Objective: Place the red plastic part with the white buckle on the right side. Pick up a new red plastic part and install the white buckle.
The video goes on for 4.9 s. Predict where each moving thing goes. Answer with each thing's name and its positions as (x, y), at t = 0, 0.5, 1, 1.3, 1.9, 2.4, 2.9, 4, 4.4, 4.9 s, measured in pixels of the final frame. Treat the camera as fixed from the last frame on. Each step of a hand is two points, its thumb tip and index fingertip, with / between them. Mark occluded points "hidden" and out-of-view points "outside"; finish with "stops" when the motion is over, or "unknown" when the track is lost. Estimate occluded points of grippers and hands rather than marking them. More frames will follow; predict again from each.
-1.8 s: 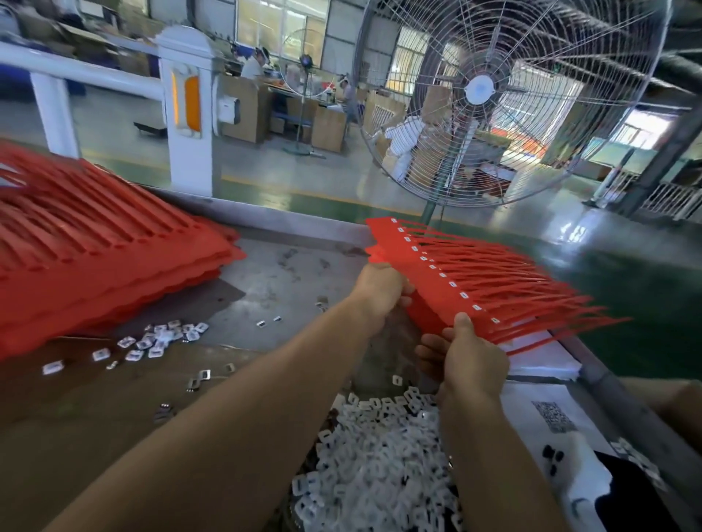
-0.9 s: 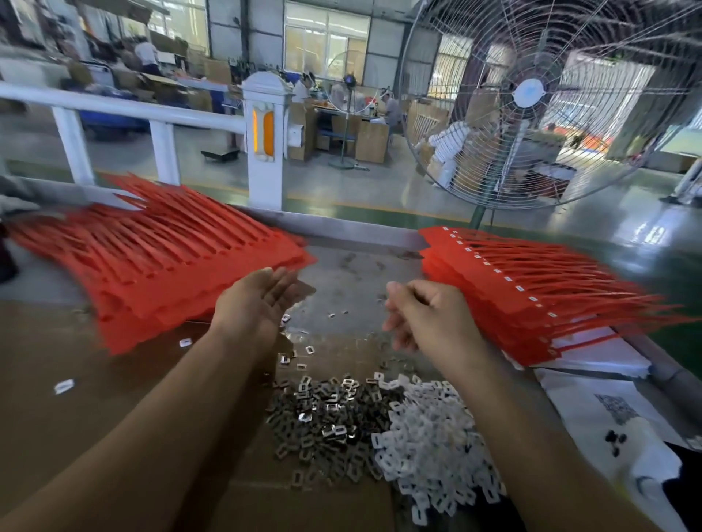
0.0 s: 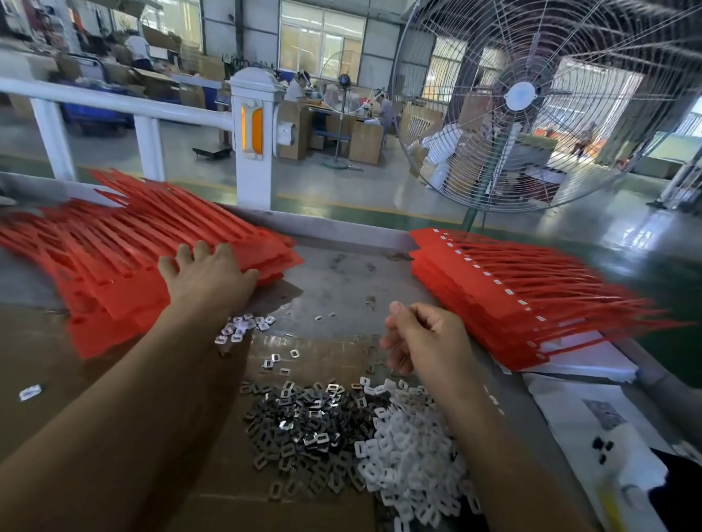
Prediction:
plain red seal strip: (179, 257) (179, 255) (231, 218) (330, 249) (364, 325) (360, 331) (359, 331) (361, 334) (364, 335) (367, 336)
left hand: (255, 268)/(222, 251) (253, 269)/(231, 246) (282, 220)/(261, 194) (374, 288)/(365, 247) (367, 343)/(367, 307) (312, 337)/(305, 301) (304, 334)/(295, 297) (302, 340)/(295, 299) (305, 336)/(294, 300) (303, 332)/(297, 301)
right hand: (395, 302)/(386, 326) (394, 301)/(382, 321) (396, 300)/(387, 323) (456, 271)/(410, 286) (439, 313)/(438, 303) (435, 321)/(437, 311) (435, 323)/(440, 314) (322, 376)/(322, 355) (308, 414)/(308, 385) (317, 398)/(314, 397)

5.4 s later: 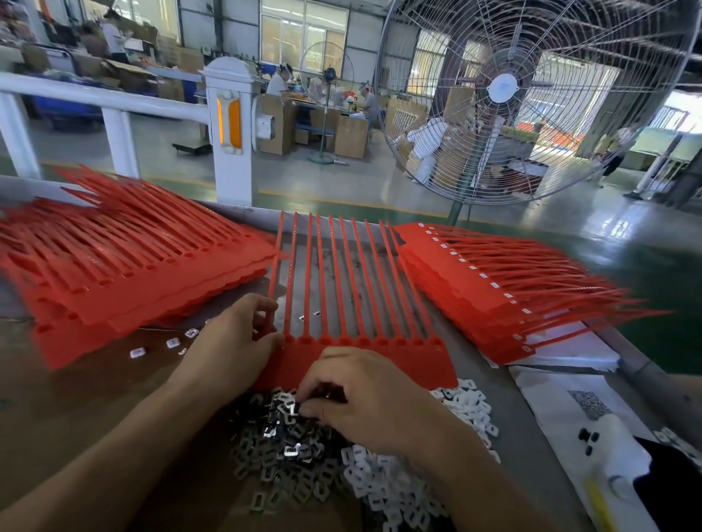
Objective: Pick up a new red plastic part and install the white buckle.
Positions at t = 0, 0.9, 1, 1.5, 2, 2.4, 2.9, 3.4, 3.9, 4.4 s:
small metal clip: (295, 408) (316, 318) (314, 318) (321, 325) (308, 314) (279, 327) (273, 341) (271, 338) hidden hidden
left hand: (283, 332)/(277, 302) (294, 316)/(302, 303) (303, 325)/(312, 309) (321, 338)/(329, 326) (303, 323)/(305, 315) (279, 327)/(279, 325) (268, 343)/(276, 340) (269, 318)/(261, 338) (280, 326)/(274, 339) (281, 318)/(276, 336)
right hand: (298, 405)/(297, 398) (317, 322)/(318, 326) (316, 317)/(316, 325) (325, 319)/(319, 327) (337, 309)/(328, 327) (348, 314)/(340, 329) (343, 321)/(336, 331) (342, 323)/(335, 331) (305, 363)/(304, 357) (273, 395)/(278, 390)

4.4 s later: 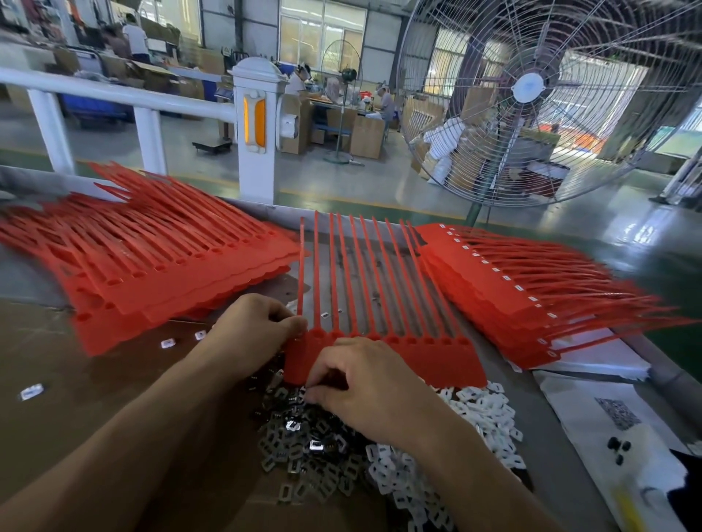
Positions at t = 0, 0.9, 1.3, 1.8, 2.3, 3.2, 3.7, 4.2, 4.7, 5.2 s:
small metal clip: (305, 390) (338, 331) (334, 330) (315, 333) (314, 338) (320, 341) stops
small metal clip: hidden hidden hidden hidden hidden hidden hidden (316, 386) (351, 326) (343, 319)
left hand: (306, 315)/(300, 333) (302, 310)/(297, 331) (301, 322)/(297, 326) (293, 327)/(296, 328) (293, 329)/(299, 330) (296, 339)/(310, 336) (297, 343)/(310, 338) (302, 327)/(307, 327) (328, 328)/(335, 328) (341, 322)/(342, 325)
right hand: (299, 391)/(303, 386) (343, 332)/(338, 338) (338, 325)/(331, 319) (325, 331)/(313, 322) (322, 334)/(311, 330) (336, 351)/(322, 338) (325, 383)/(317, 367) (320, 389)/(314, 377) (347, 330)/(343, 318) (350, 315)/(341, 308)

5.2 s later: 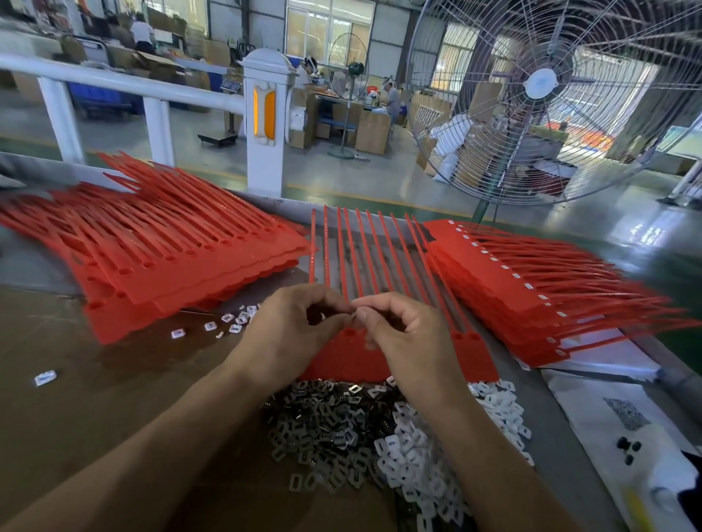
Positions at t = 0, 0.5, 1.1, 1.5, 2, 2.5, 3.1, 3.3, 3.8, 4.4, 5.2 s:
small metal clip: (354, 313) (354, 313) (354, 313) (355, 329) (347, 334) stops
small metal clip: hidden hidden hidden hidden hidden hidden hidden (317, 383) (326, 370) (373, 324) (366, 331)
left hand: (352, 315)/(353, 318) (351, 322)/(353, 314) (358, 319)/(358, 312) (326, 315)/(310, 301) (322, 326)/(309, 306) stops
right hand: (361, 309)/(352, 302) (361, 305)/(352, 315) (356, 316)/(354, 308) (356, 325)/(354, 321) (349, 328)/(344, 325) (358, 329)/(347, 325) (326, 379)/(321, 370) (317, 385)/(312, 376) (331, 365)/(329, 373) (378, 318)/(374, 324) (364, 324)/(366, 330)

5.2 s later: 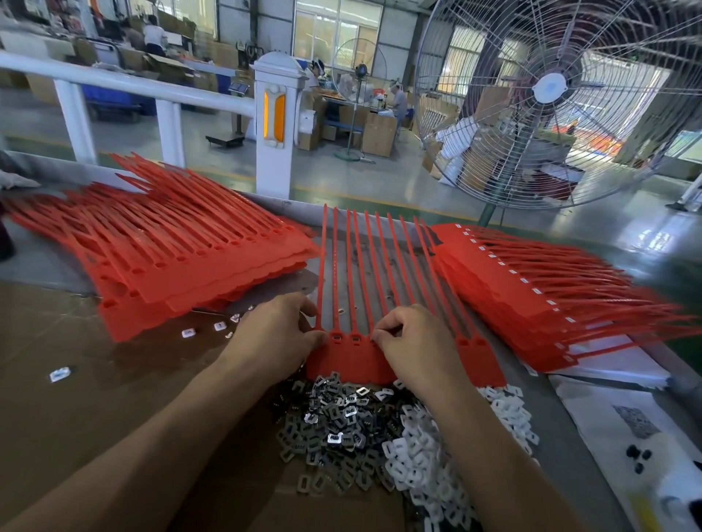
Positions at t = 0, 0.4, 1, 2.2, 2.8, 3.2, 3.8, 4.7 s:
small metal clip: hidden hidden hidden (384, 323) (395, 329) (390, 335) stops
right hand: (371, 327)/(373, 333) (372, 325)/(373, 330) (381, 338)/(365, 333) (385, 324)/(386, 330) (395, 328)/(397, 329) (397, 337)/(392, 336) (396, 337)/(387, 335) (402, 334)/(392, 336)

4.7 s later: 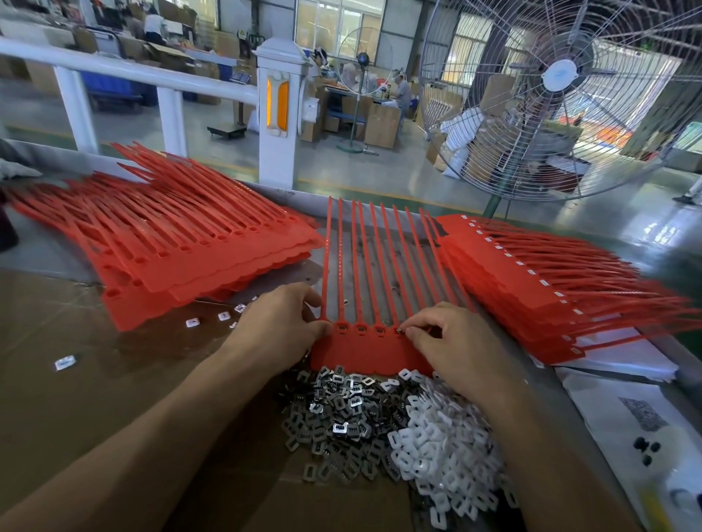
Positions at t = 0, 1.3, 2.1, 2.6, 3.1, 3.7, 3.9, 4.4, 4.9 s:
small metal clip: hidden hidden hidden hidden (328, 372) (355, 329) (395, 313) (428, 318) (427, 327)
right hand: (408, 326)/(398, 327) (399, 325)/(399, 328) (411, 313)/(403, 317) (330, 374)/(325, 364) (335, 375)/(333, 370) (361, 334)/(357, 332) (398, 313)/(394, 308) (431, 307)/(428, 315) (431, 311)/(432, 334)

